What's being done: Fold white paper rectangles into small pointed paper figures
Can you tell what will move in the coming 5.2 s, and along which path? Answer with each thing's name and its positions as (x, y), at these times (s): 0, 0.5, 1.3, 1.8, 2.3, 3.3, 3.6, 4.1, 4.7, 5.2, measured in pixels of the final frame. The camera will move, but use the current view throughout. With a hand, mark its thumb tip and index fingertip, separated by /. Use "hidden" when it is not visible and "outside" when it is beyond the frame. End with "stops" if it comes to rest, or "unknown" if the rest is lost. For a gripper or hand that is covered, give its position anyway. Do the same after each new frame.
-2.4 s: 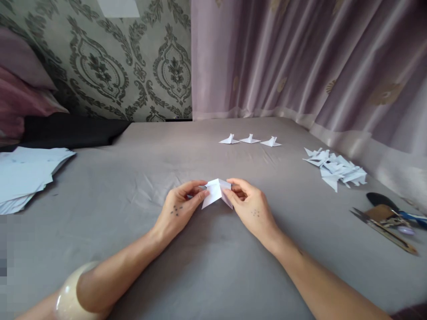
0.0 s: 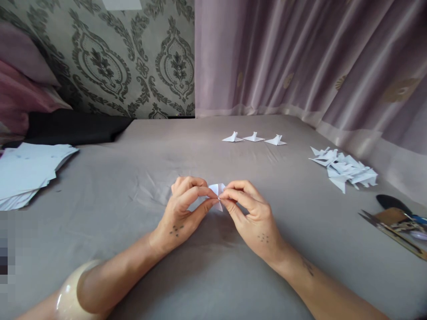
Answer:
folded white paper figure: (218, 195) (220, 196) (219, 192) (220, 199) (218, 212) (219, 209) (221, 212) (222, 209) (221, 205) (221, 204)
right hand: (227, 198)/(219, 202) (230, 203)/(222, 204) (229, 203)/(223, 202) (230, 202)/(223, 203) (226, 206)/(221, 210) (227, 207)/(220, 201) (228, 204)/(223, 205) (231, 202)/(231, 208) (232, 203)/(230, 205) (229, 203)/(228, 205)

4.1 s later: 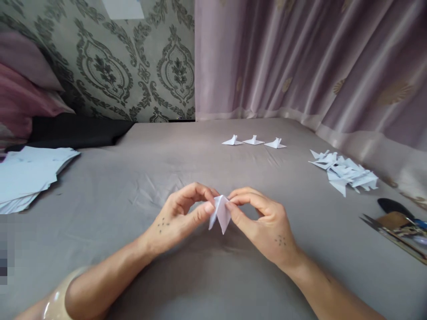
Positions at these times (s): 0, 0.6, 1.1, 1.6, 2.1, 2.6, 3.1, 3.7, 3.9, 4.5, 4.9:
folded white paper figure: (221, 212) (220, 208) (220, 207) (221, 207) (220, 206) (221, 207) (220, 214) (219, 210) (218, 205) (208, 185) (215, 135)
left hand: (218, 206)/(216, 206) (216, 207)/(216, 207) (218, 207)/(218, 207) (216, 203)/(214, 205) (214, 202)/(205, 187) (215, 203)/(213, 194) (219, 210)/(222, 211) (216, 209)/(213, 205) (214, 207)/(211, 206) (203, 191)/(197, 192) (213, 132)/(203, 133)
right hand: (230, 206)/(230, 211) (231, 207)/(229, 209) (228, 207)/(227, 209) (230, 206)/(233, 209) (228, 203)/(240, 184) (228, 202)/(232, 192) (226, 212)/(223, 209) (231, 205)/(227, 203) (228, 204)/(227, 203) (214, 189)/(219, 190) (214, 134)/(228, 135)

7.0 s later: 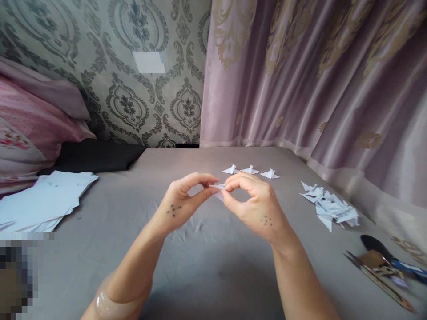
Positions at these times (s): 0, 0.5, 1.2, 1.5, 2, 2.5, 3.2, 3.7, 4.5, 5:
folded white paper figure: (220, 189) (212, 168) (215, 175) (214, 175) (216, 176) (219, 177) (221, 185) (224, 187) (212, 175) (218, 176)
left hand: (218, 191)/(219, 185) (212, 175)/(208, 177) (216, 185)/(211, 171) (213, 184)/(203, 177) (215, 186)/(213, 179) (216, 187)/(217, 180) (217, 193)/(221, 188) (222, 197)/(222, 193) (209, 181)/(204, 178) (216, 185)/(212, 182)
right hand: (227, 191)/(228, 197) (236, 173)/(242, 157) (223, 184)/(220, 187) (224, 184)/(227, 180) (226, 190)/(221, 183) (225, 188)/(221, 185) (229, 196)/(224, 195) (231, 194)/(227, 198) (218, 185)/(217, 184) (222, 182)/(224, 182)

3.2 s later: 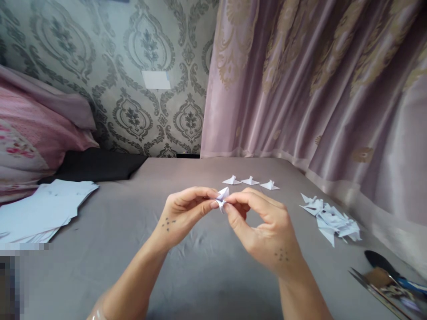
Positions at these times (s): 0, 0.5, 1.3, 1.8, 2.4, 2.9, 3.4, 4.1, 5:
folded white paper figure: (222, 197) (225, 198) (214, 187) (219, 188) (220, 191) (218, 194) (220, 193) (223, 208) (214, 229)
left hand: (218, 205)/(222, 199) (223, 208)/(223, 205) (211, 193)/(206, 190) (217, 196)/(214, 194) (218, 200)/(219, 200) (216, 202)/(217, 203) (217, 201)/(221, 200) (223, 200)/(225, 203) (217, 234)/(214, 232)
right hand: (230, 208)/(226, 207) (232, 206)/(228, 210) (219, 197)/(218, 196) (223, 194)/(225, 194) (221, 201)/(223, 201) (220, 200)/(223, 198) (220, 199)/(220, 188) (224, 192)/(224, 198) (214, 227)/(213, 222)

